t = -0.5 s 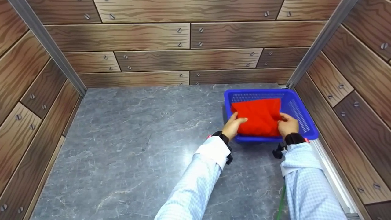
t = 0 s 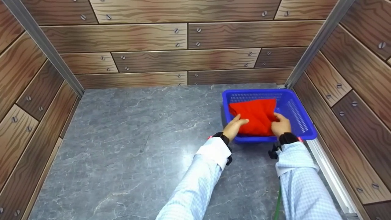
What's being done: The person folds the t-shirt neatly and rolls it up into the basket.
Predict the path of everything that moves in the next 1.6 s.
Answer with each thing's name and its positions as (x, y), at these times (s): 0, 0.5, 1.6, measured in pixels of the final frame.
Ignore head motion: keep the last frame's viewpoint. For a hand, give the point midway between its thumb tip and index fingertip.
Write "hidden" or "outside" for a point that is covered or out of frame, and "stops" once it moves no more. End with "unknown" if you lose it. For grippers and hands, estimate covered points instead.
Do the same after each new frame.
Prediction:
right hand: (278, 121) (269, 123) unknown

